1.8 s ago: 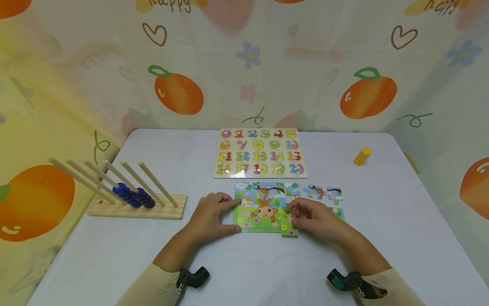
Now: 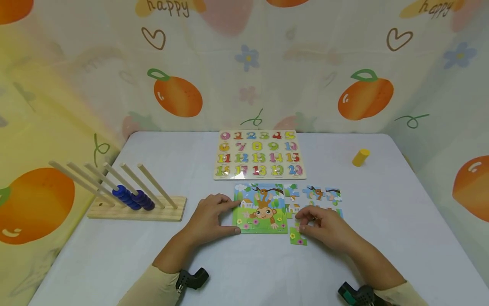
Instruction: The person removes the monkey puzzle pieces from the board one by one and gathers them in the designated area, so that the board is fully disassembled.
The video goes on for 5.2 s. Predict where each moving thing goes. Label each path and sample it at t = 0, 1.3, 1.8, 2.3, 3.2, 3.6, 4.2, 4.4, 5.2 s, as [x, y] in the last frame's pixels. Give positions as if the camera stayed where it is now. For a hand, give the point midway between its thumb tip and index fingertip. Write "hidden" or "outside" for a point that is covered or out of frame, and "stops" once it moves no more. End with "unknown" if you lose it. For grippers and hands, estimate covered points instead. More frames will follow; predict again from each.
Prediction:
right hand: [294, 224] [259, 208] [252, 210] [256, 216] [260, 217] [260, 217] [257, 217] [253, 218] [252, 214]

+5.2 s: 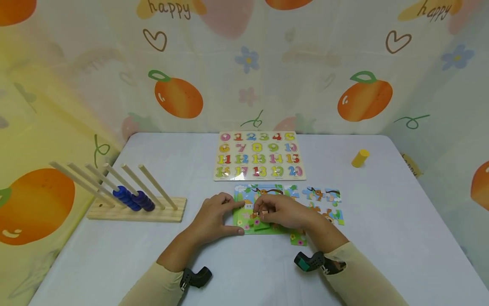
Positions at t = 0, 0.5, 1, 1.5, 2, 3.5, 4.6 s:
green puzzle edge piece with pink flower and monkey chin: [261, 222] [262, 218] [273, 219] [288, 222] [308, 229] [322, 240] [323, 240]
right hand: [252, 214] [255, 209] [266, 210] [281, 213] [301, 221] [316, 233] [305, 220]

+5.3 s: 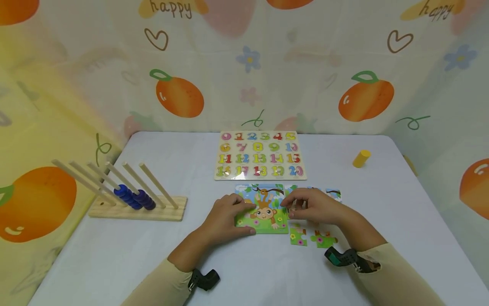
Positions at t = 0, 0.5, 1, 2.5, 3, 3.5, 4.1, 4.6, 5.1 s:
green puzzle corner piece with monkey hand: [279, 223] [279, 223] [279, 223] [277, 222] [291, 220] [313, 223] [338, 238] [350, 242] [349, 243]
right hand: [281, 210] [267, 212] [268, 218] [268, 215] [283, 213] [304, 217] [329, 229] [341, 234] [341, 233]

